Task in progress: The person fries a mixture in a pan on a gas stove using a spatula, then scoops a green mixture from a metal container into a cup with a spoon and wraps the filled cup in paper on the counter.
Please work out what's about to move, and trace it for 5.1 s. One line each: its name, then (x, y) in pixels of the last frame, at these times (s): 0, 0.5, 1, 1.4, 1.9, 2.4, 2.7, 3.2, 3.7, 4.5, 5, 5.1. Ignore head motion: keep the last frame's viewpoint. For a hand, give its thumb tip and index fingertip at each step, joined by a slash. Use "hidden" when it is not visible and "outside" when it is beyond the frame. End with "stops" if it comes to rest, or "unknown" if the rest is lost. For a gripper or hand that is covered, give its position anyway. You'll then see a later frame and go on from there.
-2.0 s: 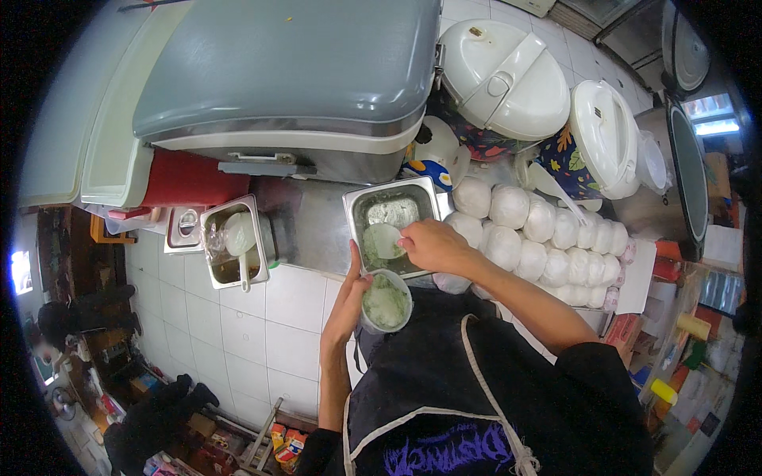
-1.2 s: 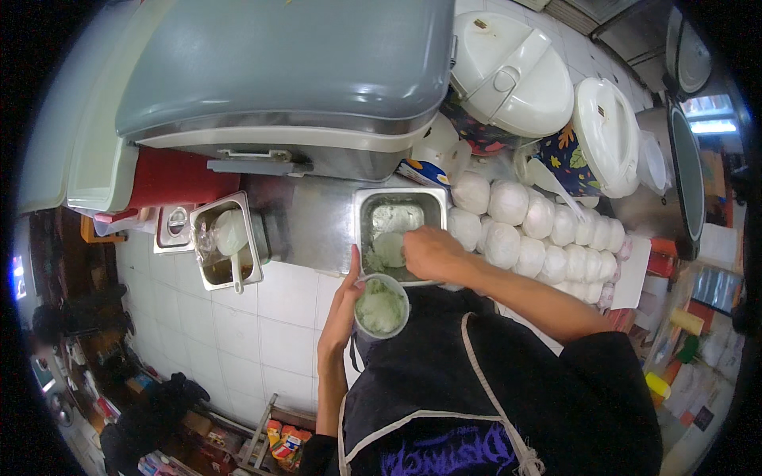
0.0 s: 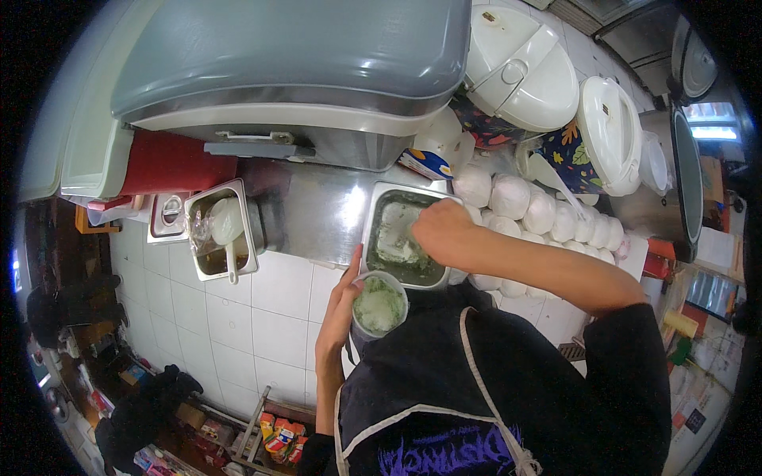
clear plastic cup: (379, 307) (382, 308) (361, 298) (325, 286) (255, 348) (243, 399) (246, 383) (233, 376) (233, 382) (255, 383) (248, 369) (246, 366)
white plastic rice paddle: (408, 228) (396, 255) (402, 247) (329, 278) (248, 338) (243, 395) (254, 389) (222, 393) (223, 385) (224, 395) (226, 378) (231, 385)
round portion of green rice: (377, 306) (382, 308) (359, 297) (320, 290) (256, 354) (244, 403) (245, 386) (238, 382) (241, 386) (257, 384) (250, 372) (251, 374)
left hand: (359, 287)/(361, 252) (357, 287)/(363, 258) (331, 280)/(352, 262) (274, 283)/(300, 256) (230, 378)/(225, 335) (236, 418)/(226, 397) (236, 402)/(227, 378) (232, 401)/(218, 378) (227, 402)/(220, 383) (228, 393)/(228, 370) (236, 393)/(228, 368) (237, 391)/(230, 369)
right hand: (436, 245)/(438, 239) (408, 263)/(420, 266) (429, 258)/(420, 251) (391, 300)/(343, 283) (315, 336)/(260, 345) (298, 384)/(251, 400) (312, 382)/(260, 396) (252, 394)/(226, 382) (253, 391)/(234, 375) (259, 393)/(223, 388) (254, 379)/(236, 367) (260, 385)/(240, 376)

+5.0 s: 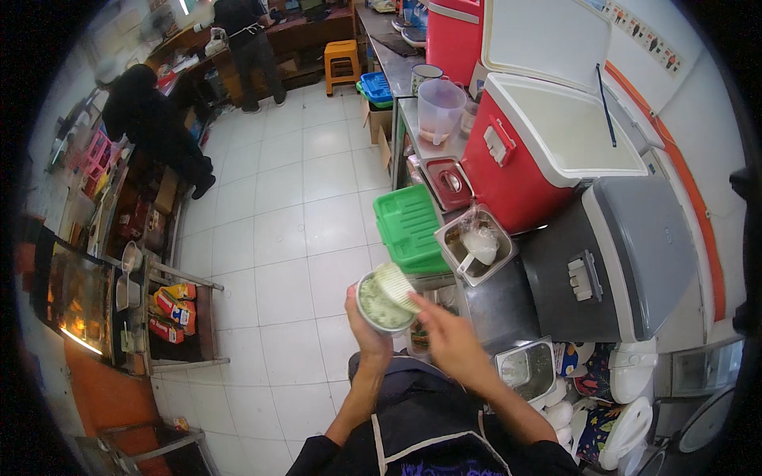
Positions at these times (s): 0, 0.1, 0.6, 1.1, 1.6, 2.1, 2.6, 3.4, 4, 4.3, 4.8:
clear plastic cup: (386, 302) (386, 299) (391, 304) (390, 299) (389, 301) (388, 315) (430, 354) outside outside stops
white plastic rice paddle: (396, 287) (390, 293) (400, 306) (403, 297) (413, 289) (418, 310) (534, 364) hidden hidden hidden hidden
round portion of green rice: (382, 305) (378, 306) (380, 305) (382, 303) (387, 303) (380, 316) (426, 353) outside hidden hidden hidden
left hand: (346, 292)/(370, 278) (349, 292)/(367, 280) (358, 281)/(386, 277) (352, 289)/(367, 276) (355, 280)/(383, 274) (367, 290)/(395, 286) (435, 319)/(448, 334) outside outside stops
right hand: (424, 319)/(416, 296) (417, 326)/(407, 302) (433, 338)/(418, 311) (436, 328)/(424, 304) (436, 330)/(421, 296) (431, 347)/(430, 318) (510, 374)/(527, 360) outside outside stops

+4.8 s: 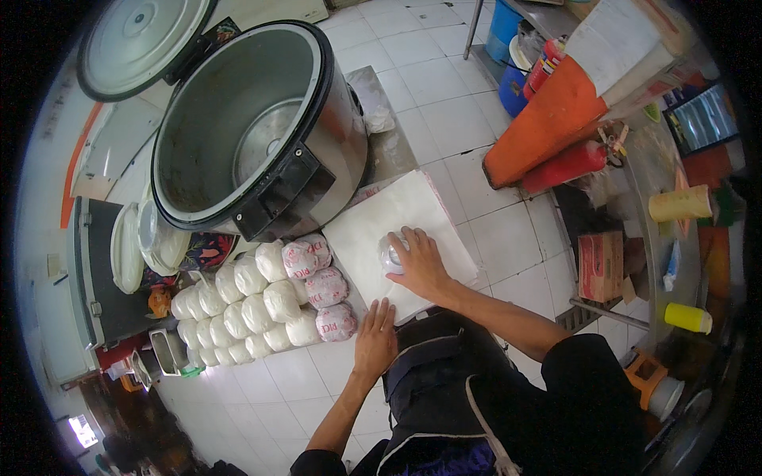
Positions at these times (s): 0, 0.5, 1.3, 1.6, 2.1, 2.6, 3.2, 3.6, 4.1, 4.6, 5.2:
clear plastic cup: (395, 252) (398, 250) (403, 244) (421, 224) (389, 253) (157, 352) (163, 348) (163, 348) hidden hidden hidden
left hand: (391, 332)/(392, 306) (393, 330)/(393, 306) (392, 331)/(393, 307) (392, 332)/(394, 307) (405, 334)/(401, 313) (273, 385)/(269, 375) (280, 356)/(285, 350) (360, 235)/(359, 227) (360, 243)/(356, 239) (360, 245)/(358, 240) (356, 240)/(350, 240)
right hand: (392, 275)/(392, 235) (394, 269)/(399, 230) (404, 237)/(397, 215) (430, 205)/(418, 202) (398, 253)/(372, 224) (163, 369)/(150, 343) (389, 283)/(385, 275) (412, 210)/(406, 199) (410, 215)/(410, 209) (401, 210)/(399, 201) (416, 202)/(413, 197)

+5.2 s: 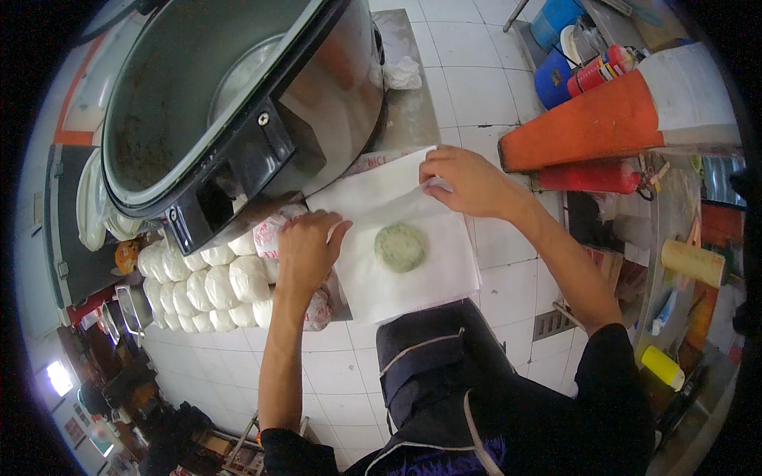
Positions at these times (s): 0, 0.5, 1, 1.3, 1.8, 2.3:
white wrapping paper sheet: (395, 238) (404, 257) (401, 264) (407, 272) stops
left hand: (346, 222)/(338, 220) (359, 215)/(365, 207) (360, 281)/(386, 254) (394, 284)/(397, 248) (413, 320)/(409, 290) (398, 289)/(396, 284)
right hand: (430, 190)/(428, 182) (418, 197)/(398, 188) (437, 263)/(403, 251) (423, 217)/(410, 209) (468, 296)/(471, 252) (467, 285)/(470, 257)

